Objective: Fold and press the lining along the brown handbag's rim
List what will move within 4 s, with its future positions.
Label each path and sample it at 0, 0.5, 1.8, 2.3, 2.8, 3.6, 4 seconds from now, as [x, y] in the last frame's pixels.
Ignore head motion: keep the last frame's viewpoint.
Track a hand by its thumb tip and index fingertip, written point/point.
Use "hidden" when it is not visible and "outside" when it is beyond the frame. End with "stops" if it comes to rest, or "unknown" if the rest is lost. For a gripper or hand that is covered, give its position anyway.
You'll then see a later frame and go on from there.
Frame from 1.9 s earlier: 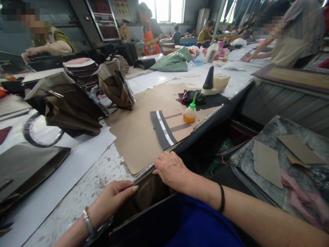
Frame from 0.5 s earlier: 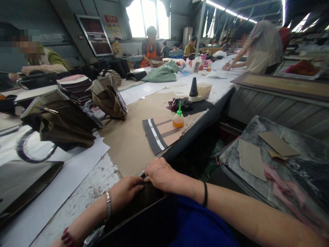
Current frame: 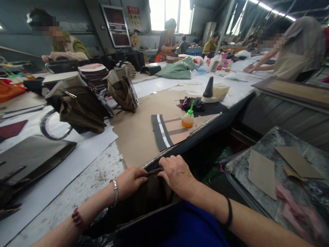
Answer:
brown handbag with olive lining: [140, 209] [138, 211] hidden hidden [153, 204] [133, 207] [133, 200]

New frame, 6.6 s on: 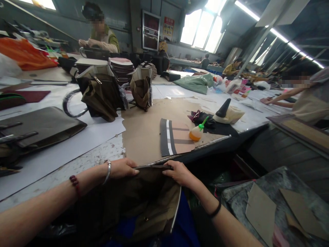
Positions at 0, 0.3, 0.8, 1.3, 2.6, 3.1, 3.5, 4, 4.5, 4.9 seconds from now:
brown handbag with olive lining: [131, 202] [131, 202] [131, 201] [132, 203] [150, 220] [162, 160] [122, 177] [112, 202] stops
left hand: [141, 176]/[138, 179] [140, 173]/[138, 176] [142, 171]/[139, 175] [142, 172]/[139, 175] [157, 163]/[160, 139] [130, 174]/[134, 156] [104, 168]/[110, 167] [102, 180]/[107, 182] [107, 180]/[125, 174] [114, 175]/[117, 181]
right hand: [164, 172]/[163, 170] [163, 172]/[164, 173] [166, 172]/[165, 174] [167, 171]/[170, 178] [168, 181]/[168, 185] [189, 174]/[181, 170] unknown

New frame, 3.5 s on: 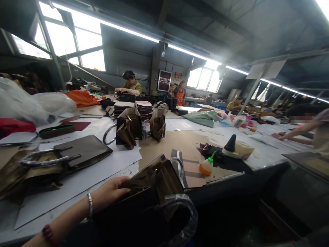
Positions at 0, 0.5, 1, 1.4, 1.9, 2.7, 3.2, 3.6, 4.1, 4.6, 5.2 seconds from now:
brown handbag with olive lining: [144, 202] [134, 227] [133, 230] [132, 232] [134, 224] [134, 225] [133, 225] [133, 226] [135, 226] [134, 224] [129, 229]
left hand: [133, 191]/[135, 191] [127, 203]/[130, 206] [131, 205]/[144, 200] [134, 201]/[136, 209] [149, 211]/[149, 208] [152, 201]/[148, 208] [153, 204]/[151, 209] [158, 208]/[160, 213] [159, 205]/[157, 211] [156, 205]/[154, 208] [145, 199]/[141, 204]

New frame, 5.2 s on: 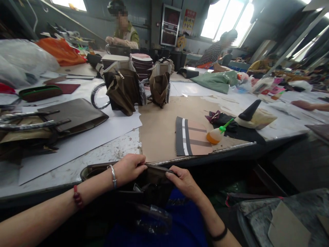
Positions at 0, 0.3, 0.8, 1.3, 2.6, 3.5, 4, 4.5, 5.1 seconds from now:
brown handbag with olive lining: [129, 192] [128, 193] [126, 191] [126, 190] [126, 192] [122, 196] [127, 196] [154, 203] [152, 202]
left hand: [145, 166]/[140, 170] [144, 166]/[140, 169] [144, 164]/[139, 167] [141, 163]/[138, 166] [138, 164]/[134, 167] [128, 166]/[122, 170] [136, 167]/[129, 170] [159, 170]/[155, 170] [160, 168]/[155, 168]
right hand: [167, 173]/[171, 181] [167, 173]/[169, 179] [165, 169]/[162, 166] [161, 169]/[158, 167] [152, 167]/[152, 171] [154, 168]/[154, 171] [161, 170]/[161, 175] [184, 182]/[179, 182] [182, 180]/[178, 178]

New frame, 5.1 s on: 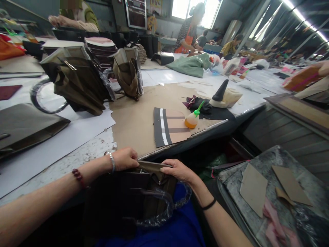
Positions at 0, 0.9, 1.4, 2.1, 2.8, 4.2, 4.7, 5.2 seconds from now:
brown handbag with olive lining: [131, 200] [127, 202] [128, 202] [127, 203] [128, 203] [128, 202] [126, 206] [127, 200]
left hand: [137, 165]/[131, 166] [133, 167]/[126, 170] [131, 170]/[124, 171] [131, 173]/[126, 172] [132, 170]/[125, 170] [132, 166]/[125, 169] stops

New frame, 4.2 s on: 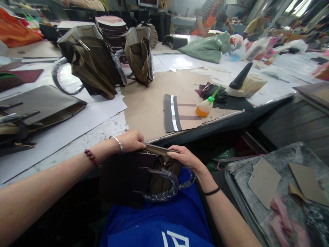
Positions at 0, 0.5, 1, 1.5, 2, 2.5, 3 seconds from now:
left hand: [144, 146]/[137, 148] [144, 146]/[139, 148] [144, 145]/[138, 147] [141, 146]/[137, 147] [136, 149]/[133, 152] [123, 156]/[119, 157] [121, 151]/[117, 155]
right hand: [168, 154]/[167, 154] [169, 154]/[167, 152] [171, 153]/[170, 152] [168, 152]/[168, 154] [154, 152]/[160, 157] [141, 151]/[148, 156] [140, 153]/[148, 158]

